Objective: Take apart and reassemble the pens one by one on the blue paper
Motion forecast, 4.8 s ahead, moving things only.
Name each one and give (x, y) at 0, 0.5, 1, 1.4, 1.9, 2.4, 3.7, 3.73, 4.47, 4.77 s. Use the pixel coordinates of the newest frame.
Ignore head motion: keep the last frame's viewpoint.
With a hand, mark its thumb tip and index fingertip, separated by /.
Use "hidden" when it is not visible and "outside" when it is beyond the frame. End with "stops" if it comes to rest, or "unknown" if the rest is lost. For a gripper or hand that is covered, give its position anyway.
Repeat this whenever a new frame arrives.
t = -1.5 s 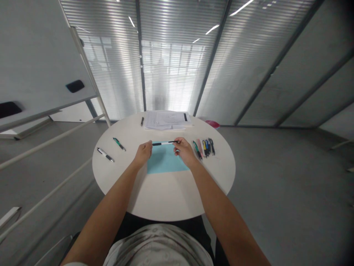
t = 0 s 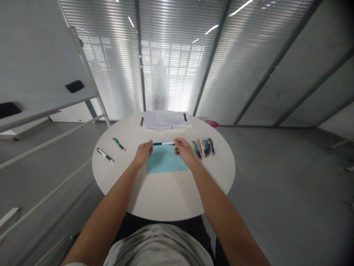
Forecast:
white pen barrel with black grip: (164, 143) (164, 144) (165, 143) (165, 143) (165, 143) (165, 143) (174, 141) stops
thin dark ink refill: hidden hidden hidden hidden hidden hidden (148, 141) (148, 142) (157, 148) (157, 148)
small pen tip cone: (152, 144) (152, 145) (152, 143) (153, 144) (152, 144) (152, 144) (138, 144) (138, 144) (149, 150) (149, 149)
left hand: (152, 140)/(151, 151) (152, 140)/(150, 151) (153, 142)/(150, 148) (154, 141)/(151, 149) (152, 140)/(151, 151) (153, 143)/(152, 147) (141, 143)/(142, 146) (141, 143)/(142, 146) (151, 151)/(151, 150) (150, 151)/(151, 149)
right hand: (175, 142)/(175, 141) (174, 142)/(175, 141) (175, 142)/(175, 141) (175, 142)/(175, 141) (175, 142)/(175, 141) (176, 142)/(176, 141) (184, 139)/(184, 139) (184, 139)/(184, 140) unknown

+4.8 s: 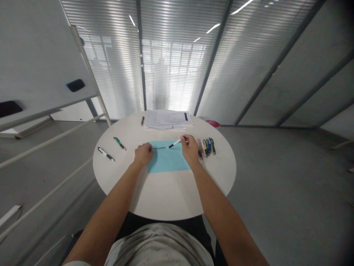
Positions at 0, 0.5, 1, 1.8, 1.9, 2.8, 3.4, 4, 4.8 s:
thin dark ink refill: (158, 148) (155, 147) (157, 145) (164, 146) (164, 146) (167, 149) (162, 154) (158, 153) (158, 153)
small pen tip cone: (150, 149) (150, 150) (150, 148) hidden hidden (156, 150) (158, 151) (155, 151) (151, 152)
left hand: (151, 151)/(152, 148) (151, 151)/(152, 149) (153, 150)/(153, 148) (157, 144)/(156, 146) (156, 143)/(155, 145) (160, 151)/(159, 149) (162, 153)/(162, 152) (157, 153)/(158, 152) (146, 150)/(148, 148)
right hand: (184, 137)/(182, 137) (188, 137)/(187, 137) (181, 150)/(180, 148) (170, 149)/(168, 149) (170, 149)/(168, 149) (169, 153)/(167, 152) (165, 152)/(165, 153) (171, 151)/(169, 151) (185, 145)/(182, 145)

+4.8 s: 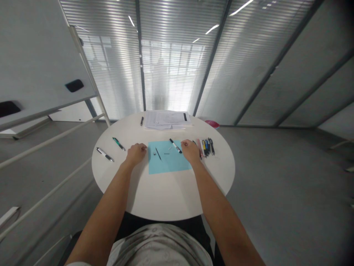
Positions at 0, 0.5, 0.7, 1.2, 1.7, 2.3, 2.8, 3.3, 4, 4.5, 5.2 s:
white pen barrel with black grip: (176, 146) (176, 146) (176, 146) (176, 146) (176, 146) (176, 146) (176, 145) (175, 145) (181, 138) (185, 138) (179, 133)
left hand: (145, 150)/(147, 148) (144, 151)/(146, 148) (144, 150)/(147, 148) (143, 150)/(146, 148) (143, 149)/(146, 148) (143, 149)/(146, 148) (144, 148)/(146, 148) (145, 145)/(147, 145) (170, 147)/(167, 147) (168, 144)/(167, 145) (145, 132)/(145, 133)
right hand: (184, 145)/(181, 144) (184, 148)/(182, 149) (184, 147)/(182, 149) (184, 148)/(182, 149) (184, 148)/(181, 150) (183, 147)/(181, 148) (177, 148)/(176, 147) (178, 150)/(177, 148) (183, 144)/(181, 143) (183, 143)/(181, 143) (182, 140)/(177, 142)

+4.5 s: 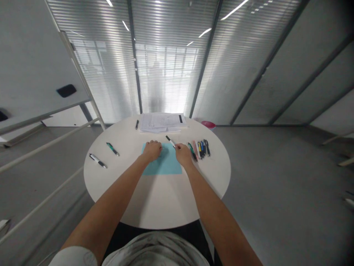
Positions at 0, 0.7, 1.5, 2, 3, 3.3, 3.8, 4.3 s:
white pen barrel with black grip: (173, 143) (168, 140) (160, 149) (158, 151) (158, 152) (162, 147) (167, 145) (170, 146)
left hand: (161, 148)/(161, 149) (137, 137)/(138, 137) (146, 145)/(146, 145) (147, 146)/(147, 144) (149, 148)/(150, 144) (146, 147)/(147, 141) (142, 149)/(145, 148) (137, 150)/(140, 150)
right hand: (177, 147)/(175, 146) (175, 143)/(171, 145) (163, 150)/(162, 152) (161, 153)/(158, 152) (160, 155)/(157, 152) (162, 150)/(161, 149) (166, 146)/(168, 145) (170, 149)/(170, 147)

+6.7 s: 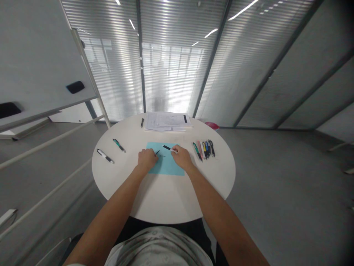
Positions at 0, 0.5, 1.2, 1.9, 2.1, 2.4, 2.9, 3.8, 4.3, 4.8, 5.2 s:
thin dark ink refill: (157, 153) (156, 153) (156, 154) (156, 156) (155, 156) (151, 152) (145, 142) (152, 143) (152, 143) (160, 143) (167, 139)
left hand: (155, 155)/(153, 156) (155, 156)/(153, 158) (156, 159)/(153, 159) (155, 161)/(153, 161) (155, 160)/(153, 161) (151, 153)/(150, 156) (146, 141)/(145, 143) (153, 140)/(149, 143) (153, 140)/(150, 143) (159, 146)/(160, 145) (155, 151)/(158, 149)
right hand: (173, 152)/(172, 151) (173, 152)/(171, 151) (173, 152)/(171, 152) (173, 152)/(172, 152) (173, 152)/(172, 152) (174, 153)/(172, 152) (172, 154)/(170, 152) (165, 155)/(164, 155) (165, 155)/(164, 155) (166, 152)/(165, 152) (169, 148)/(168, 149)

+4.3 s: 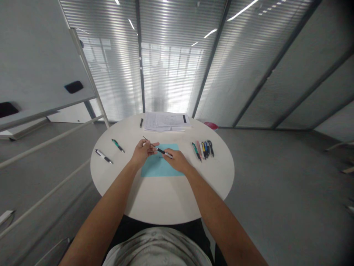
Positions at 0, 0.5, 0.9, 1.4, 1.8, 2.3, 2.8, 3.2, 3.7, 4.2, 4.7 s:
white pen barrel with black grip: (166, 154) (167, 151) (170, 147) (169, 147) (169, 147) (169, 147) (167, 152) stops
thin dark ink refill: (151, 143) (158, 143) (166, 139) (165, 139) (165, 139) (164, 141) (160, 146) hidden hidden hidden hidden
small pen spring: (161, 157) (161, 157) (161, 157) (160, 157) (159, 156) (156, 147) (157, 144) (158, 145) (158, 146) hidden hidden
left hand: (152, 140)/(148, 143) (158, 147)/(158, 146) (154, 151)/(157, 149) (161, 159)/(162, 159) (161, 157)/(161, 157) (158, 148)/(159, 148) (151, 142)/(151, 142) (153, 143)/(153, 143) (154, 142)/(153, 143) (154, 143)/(154, 144) (157, 145)/(156, 145)
right hand: (164, 155)/(162, 155) (165, 152)/(164, 153) (168, 148)/(167, 149) (167, 149)/(166, 148) (167, 149)/(166, 148) (167, 150)/(166, 149) (165, 154)/(166, 156) stops

